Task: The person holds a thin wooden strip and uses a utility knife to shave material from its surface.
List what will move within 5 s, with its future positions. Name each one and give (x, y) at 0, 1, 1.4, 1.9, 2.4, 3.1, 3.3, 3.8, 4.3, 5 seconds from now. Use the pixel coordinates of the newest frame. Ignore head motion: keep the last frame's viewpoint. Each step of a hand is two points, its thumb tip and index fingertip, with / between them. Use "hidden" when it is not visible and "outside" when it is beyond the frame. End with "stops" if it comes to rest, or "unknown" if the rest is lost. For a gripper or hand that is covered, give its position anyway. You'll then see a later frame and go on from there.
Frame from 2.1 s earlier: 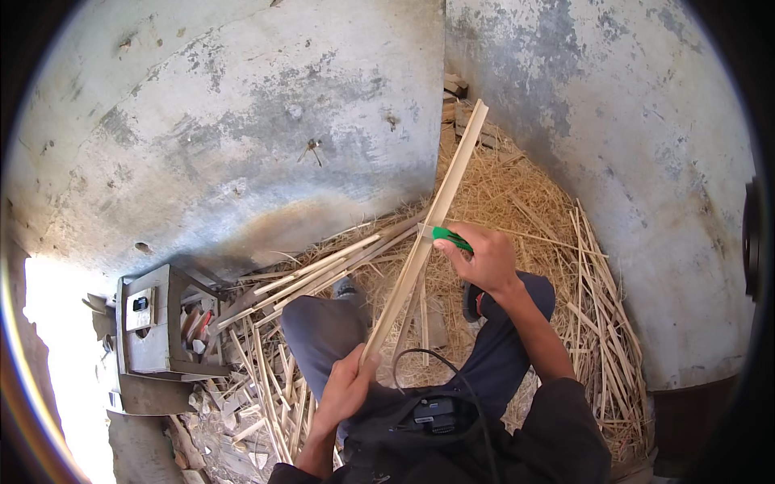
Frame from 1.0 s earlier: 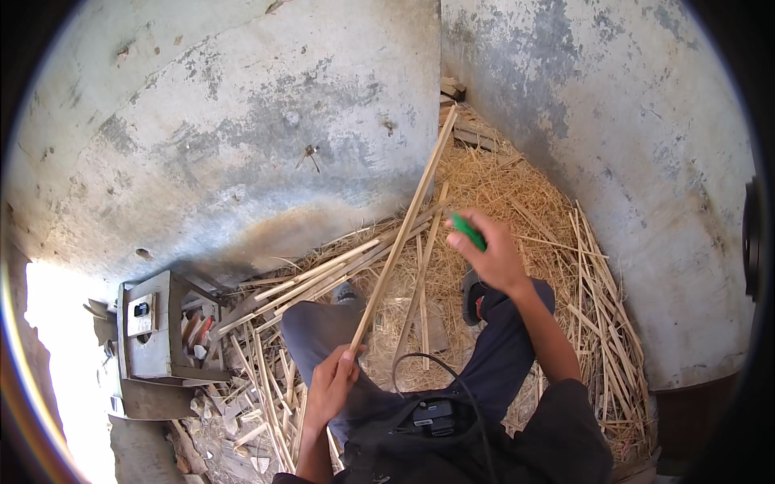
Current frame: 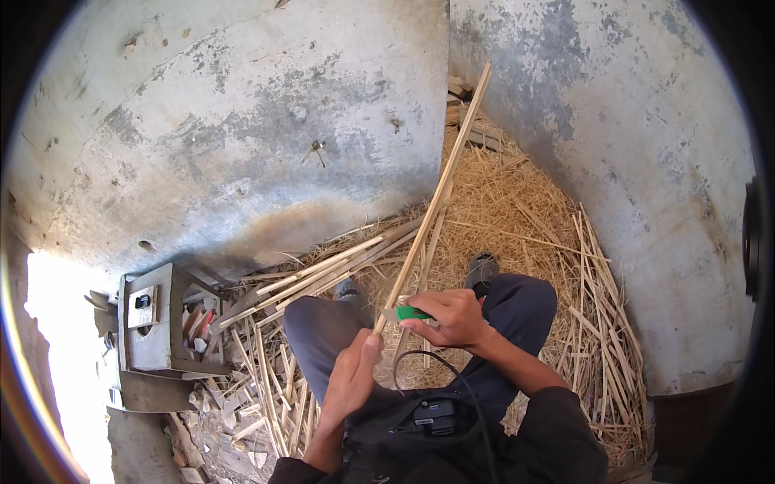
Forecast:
long split bamboo strip: (425, 227) (426, 233) (420, 246) (412, 227) (418, 230) (387, 234) (401, 237) (432, 245) (438, 249) (442, 254)
green utility knife: (412, 313) (418, 305) (495, 235) (433, 281) (434, 270) (500, 250) (544, 241) (552, 234) (494, 228) (494, 204)
left hand: (368, 335)/(378, 350) (369, 332)/(384, 352) (363, 358)/(374, 376) (369, 340)/(374, 353) (372, 339)/(370, 344) (353, 335)/(355, 345) (347, 338)/(348, 350) (361, 351)/(356, 368) (368, 352)/(362, 369) (377, 362)/(376, 372)
right hand: (401, 327)/(410, 305) (406, 313)/(421, 296) (484, 229)/(488, 231) (405, 297)/(410, 289) (406, 284)/(405, 278) (498, 256)/(496, 262) (558, 233)/(549, 236) (558, 219)/(534, 225) (485, 229)/(485, 219) (482, 207)/(487, 198)

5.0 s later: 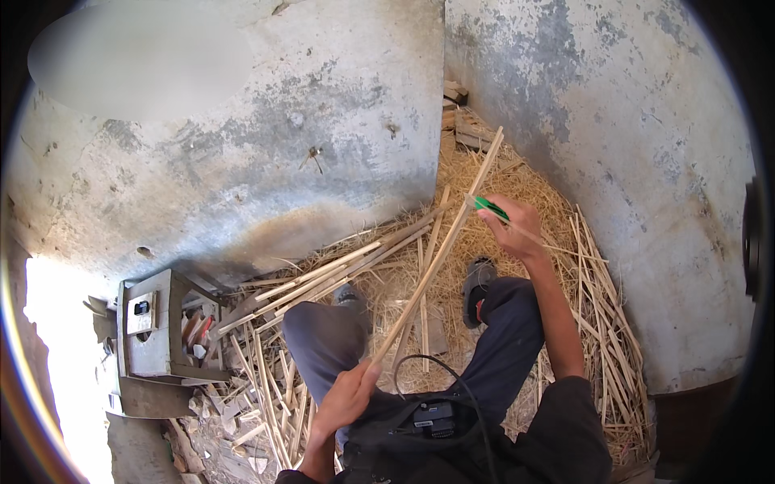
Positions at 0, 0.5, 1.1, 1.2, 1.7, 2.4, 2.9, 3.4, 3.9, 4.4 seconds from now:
long split bamboo strip: (440, 258) (446, 267) (371, 251) (379, 245) (425, 233) (431, 234) (434, 231) (435, 230) (424, 225) (424, 222)
green utility knife: (490, 208) (533, 160) (475, 266) (460, 259) (459, 247) (459, 255) (462, 257) (461, 257) (449, 284) (421, 313)
left hand: (376, 365)/(375, 376) (372, 373)/(373, 389) (331, 352)/(350, 377) (334, 350)/(356, 374) (367, 343)/(386, 354) (379, 344)/(380, 344) (382, 342)/(376, 340) (378, 342)/(376, 346) (368, 341)/(379, 356) (365, 339)/(381, 356)
right hand: (479, 211)/(483, 202) (521, 157)/(525, 155) (468, 283)/(466, 275) (451, 279)/(446, 270) (428, 256)/(425, 246) (432, 260)/(428, 263) (426, 268)/(425, 265) (427, 269)/(427, 266) (435, 291)/(436, 274) (410, 328)/(414, 301)

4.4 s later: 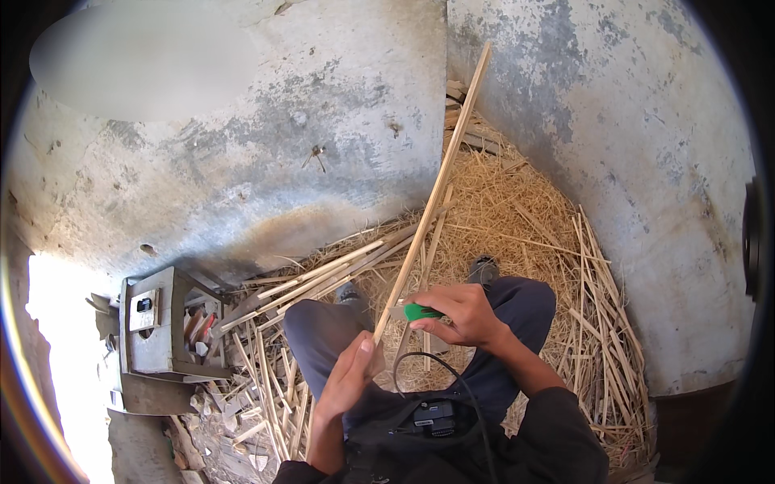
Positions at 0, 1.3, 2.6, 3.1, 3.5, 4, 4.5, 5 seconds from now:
long split bamboo strip: (425, 221) (427, 221) (427, 222) (428, 223) (440, 232) (440, 243) (438, 253) (423, 259)
green utility knife: (421, 312) (433, 292) (430, 296) (431, 294) (441, 280) (464, 252) (474, 228) (480, 184)
left hand: (366, 337)/(382, 355) (365, 335)/(385, 359) (365, 335)/(383, 360) (366, 335)/(385, 359) (372, 340)/(388, 362) (371, 347)/(378, 373) (367, 356)/(373, 383) (360, 362)/(367, 388)
right hand: (411, 327)/(415, 300) (425, 304)/(430, 283) (425, 306)/(428, 287) (425, 305)/(429, 286) (432, 290)/(439, 272) (451, 262)/(461, 249) (468, 231)/(477, 218) (483, 178)/(489, 173)

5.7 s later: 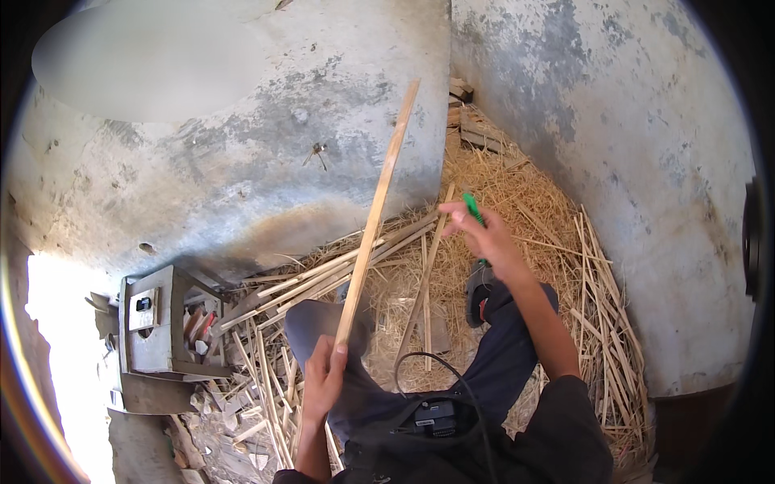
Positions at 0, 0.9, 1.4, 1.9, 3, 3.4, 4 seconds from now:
long split bamboo strip: (371, 230) (354, 220) (333, 203) (319, 200) (389, 220) (378, 227) (390, 226)
green utility knife: (476, 215) (459, 233) (467, 234) (470, 234) (432, 269) (430, 290) (432, 301)
left hand: (341, 344)/(343, 356) (337, 327)/(336, 334) (327, 301)/(334, 317) (317, 280)/(326, 294) (369, 274)/(385, 290) (370, 263)/(382, 289) (376, 256)/(389, 288)
right hand: (455, 212)/(442, 210) (437, 229)/(422, 230) (449, 228)/(436, 245) (451, 229)/(435, 227) (404, 270)/(393, 280) (405, 283)/(392, 290) (405, 294)/(395, 291)

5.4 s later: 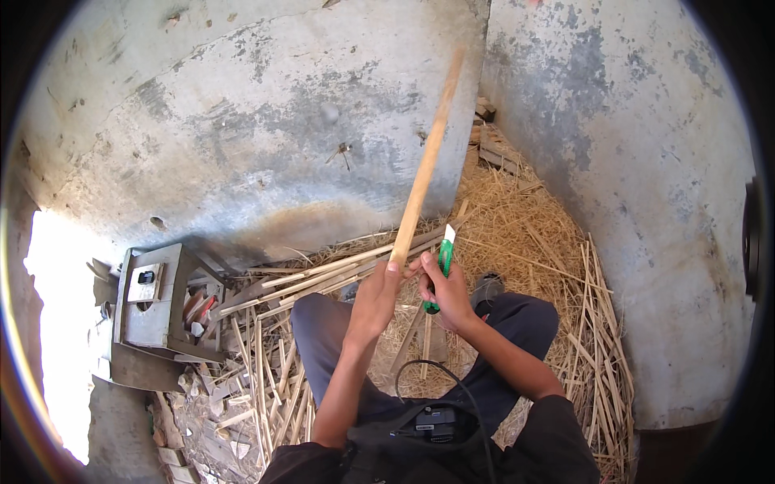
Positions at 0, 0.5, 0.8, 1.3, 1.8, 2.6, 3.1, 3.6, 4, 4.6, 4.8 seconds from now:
long split bamboo strip: (407, 227) (397, 230) (390, 226) (378, 225) (375, 227) (382, 228) (389, 227) (397, 225) (407, 225) (413, 229) (393, 229)
green utility knife: (443, 264) (418, 283) (421, 287) (417, 290) (423, 290) (430, 283) (400, 310) (415, 297) (425, 295) (435, 288) (452, 273)
left hand: (390, 260)/(396, 279) (383, 263)/(382, 275) (368, 254)/(384, 278) (359, 250)/(381, 281) (358, 255)/(378, 283) (369, 261)/(380, 276) (369, 262)/(385, 277) (374, 265)/(391, 284) (377, 265)/(400, 300) (382, 265)/(404, 307) (369, 266)/(386, 297)
right hand: (431, 250)/(414, 269) (412, 283)/(412, 269) (403, 292)/(401, 286) (396, 289)/(396, 294) (395, 292)/(403, 293) (402, 287)/(400, 281) (400, 307)/(393, 295) (394, 303)/(399, 300) (401, 307)/(399, 308) (413, 303)/(410, 308) (432, 283)/(425, 287)

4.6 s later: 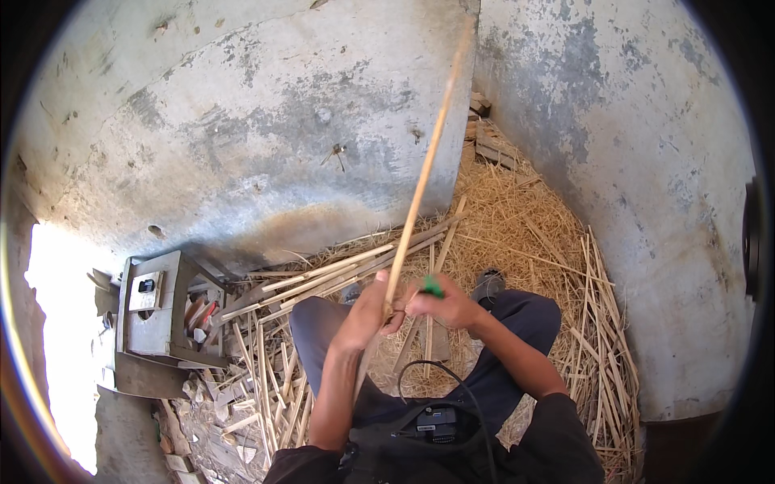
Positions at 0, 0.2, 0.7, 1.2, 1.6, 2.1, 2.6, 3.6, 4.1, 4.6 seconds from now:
long split bamboo strip: (407, 230) (387, 231) (398, 233) (421, 236) (425, 237) (419, 228) stops
green utility knife: (431, 288) (448, 272) (446, 267) (446, 257) (430, 281) (422, 297) (422, 295) (428, 289) (423, 294) (421, 293)
left hand: (377, 267)/(401, 308) (364, 268)/(382, 299) (353, 267)/(392, 298) (398, 318)/(394, 307) (385, 325)/(402, 328) (377, 324)/(395, 331) stops
right hand: (410, 304)/(407, 309) (428, 284)/(422, 288) (417, 272)/(412, 262) (412, 270)/(413, 271) (420, 288)/(426, 274) (417, 313)/(421, 289) (418, 310)/(423, 285) (423, 303)/(428, 280) (419, 308)/(423, 286) (416, 306)/(422, 285)

